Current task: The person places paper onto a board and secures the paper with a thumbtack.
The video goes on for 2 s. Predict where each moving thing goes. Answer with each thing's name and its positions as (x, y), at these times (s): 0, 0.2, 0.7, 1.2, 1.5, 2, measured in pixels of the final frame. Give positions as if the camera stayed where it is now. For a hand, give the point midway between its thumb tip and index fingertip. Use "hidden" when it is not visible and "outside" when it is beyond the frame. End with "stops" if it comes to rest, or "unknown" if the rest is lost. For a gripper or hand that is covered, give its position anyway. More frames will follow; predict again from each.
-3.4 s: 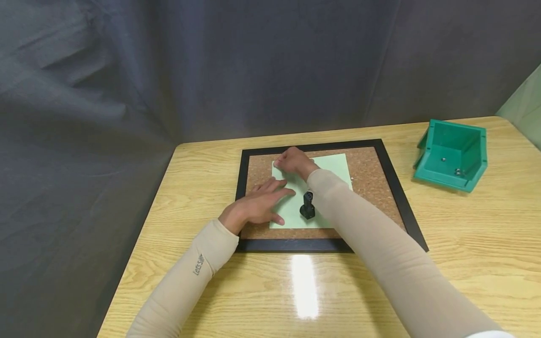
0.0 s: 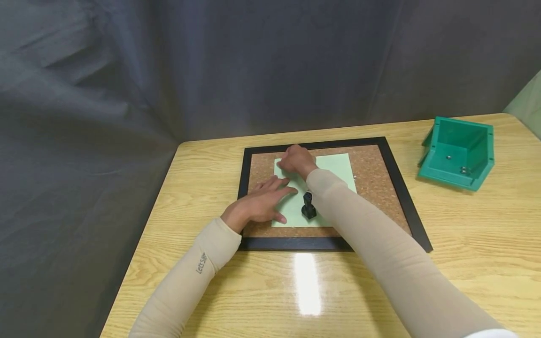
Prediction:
right hand: (288, 164) (288, 165) (287, 165) (290, 166) (294, 166) (308, 168)

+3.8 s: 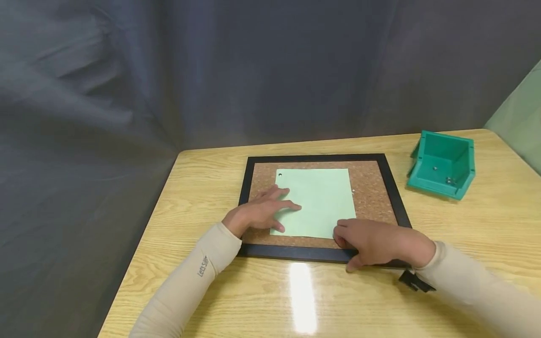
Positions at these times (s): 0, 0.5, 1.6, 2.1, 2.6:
left hand: (298, 220) (299, 238) (300, 248) stops

